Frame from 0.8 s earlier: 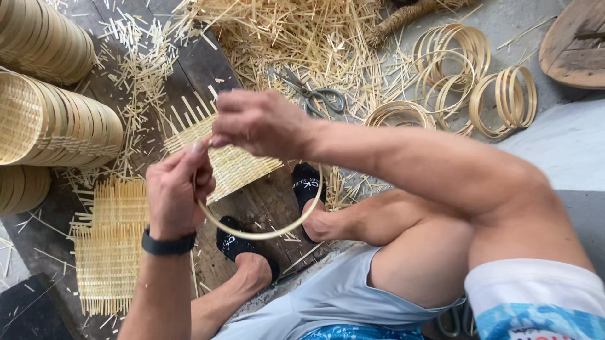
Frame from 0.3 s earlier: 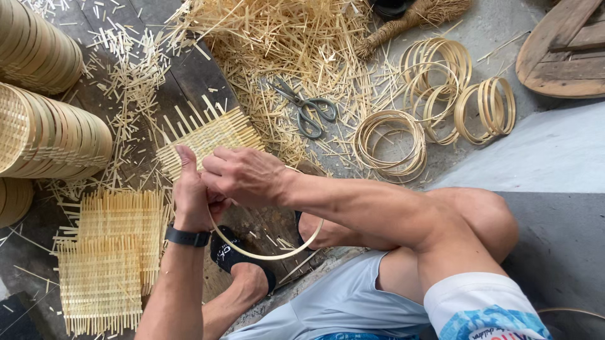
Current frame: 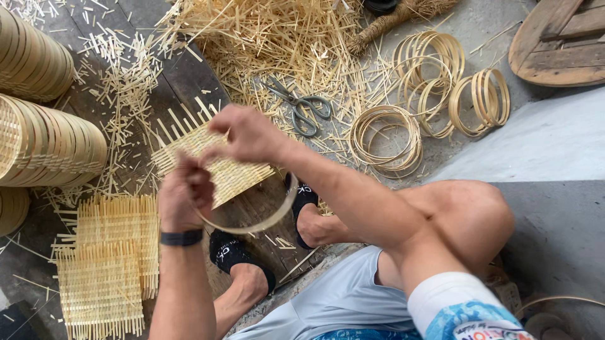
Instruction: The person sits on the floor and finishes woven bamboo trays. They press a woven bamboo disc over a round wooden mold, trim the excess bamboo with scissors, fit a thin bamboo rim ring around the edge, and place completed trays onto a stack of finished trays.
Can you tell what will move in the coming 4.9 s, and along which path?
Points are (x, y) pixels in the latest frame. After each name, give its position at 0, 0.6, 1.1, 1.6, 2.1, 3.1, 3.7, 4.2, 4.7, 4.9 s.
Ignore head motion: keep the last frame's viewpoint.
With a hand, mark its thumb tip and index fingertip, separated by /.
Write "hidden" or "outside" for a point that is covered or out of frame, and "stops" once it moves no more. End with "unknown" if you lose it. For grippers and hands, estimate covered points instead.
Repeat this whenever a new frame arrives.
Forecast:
thin bamboo rim ring: (242, 184) (224, 158) (220, 156) (216, 151) (218, 153) (217, 159) (221, 150) (217, 157) (215, 156) (211, 125)
woven bamboo mat: (214, 159) (214, 159) (214, 159) (214, 159) (214, 159) (204, 149) (213, 140) (208, 149) (208, 152) (204, 122)
round wooden mold: hidden hidden hidden hidden hidden hidden (297, 164) (297, 164) (297, 164) (284, 161)
left hand: (160, 154)/(187, 172) (167, 150)/(174, 165) (168, 146)/(174, 163) (186, 165)/(181, 161) (191, 169)/(184, 167) (187, 153)/(179, 150) (198, 128)/(197, 124) (195, 125)/(199, 125) (208, 134)/(194, 133) (216, 142)/(198, 136)
right hand: (212, 148)/(210, 144) (247, 108)/(241, 125) (246, 106)/(253, 123) (238, 128)/(236, 121) (239, 130)/(238, 125) (224, 154)/(217, 132) (219, 192)/(204, 169) (198, 123)/(195, 119) (233, 86)/(249, 99) (311, 73)/(320, 75)

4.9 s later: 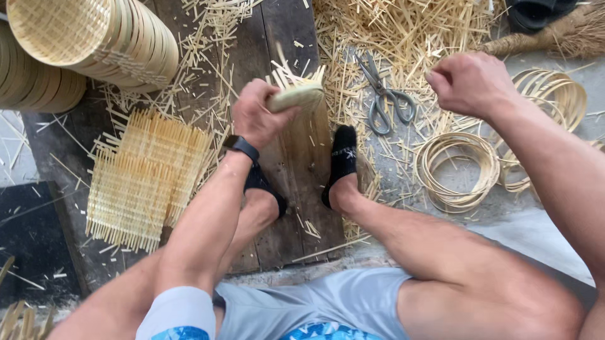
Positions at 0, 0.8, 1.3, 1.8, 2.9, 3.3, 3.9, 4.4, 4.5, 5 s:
thin bamboo rim ring: (295, 96) (299, 123) (296, 132) (300, 133) (295, 134) (297, 138) stops
woven bamboo mat: (295, 94) (299, 121) (297, 130) (299, 132) (295, 131) (296, 135) stops
large metal scissors: (383, 93) (384, 107) (352, 118) (337, 114) (341, 116) (341, 113) (331, 115) (341, 118) (338, 115) (333, 115)
round wooden mold: (345, 159) (299, 125) (297, 135) (300, 137) (294, 137) (296, 140) stops
left hand: (292, 115)/(277, 102) (323, 140)/(305, 102) (321, 152)/(295, 113) (313, 160)/(303, 117) (311, 152)/(285, 118) (307, 160)/(299, 119) (311, 159)/(293, 118) (305, 163)/(299, 119) (302, 166)/(304, 121) (312, 160)/(302, 117)
right hand: (425, 84)/(431, 90) (380, 138)/(387, 129) (356, 136)/(371, 118) (357, 119)/(365, 114) (356, 119)/(363, 113) (352, 120)/(363, 109) (353, 119)/(362, 113) (353, 119)/(363, 113) (348, 124)/(361, 111) (349, 123)/(359, 115)

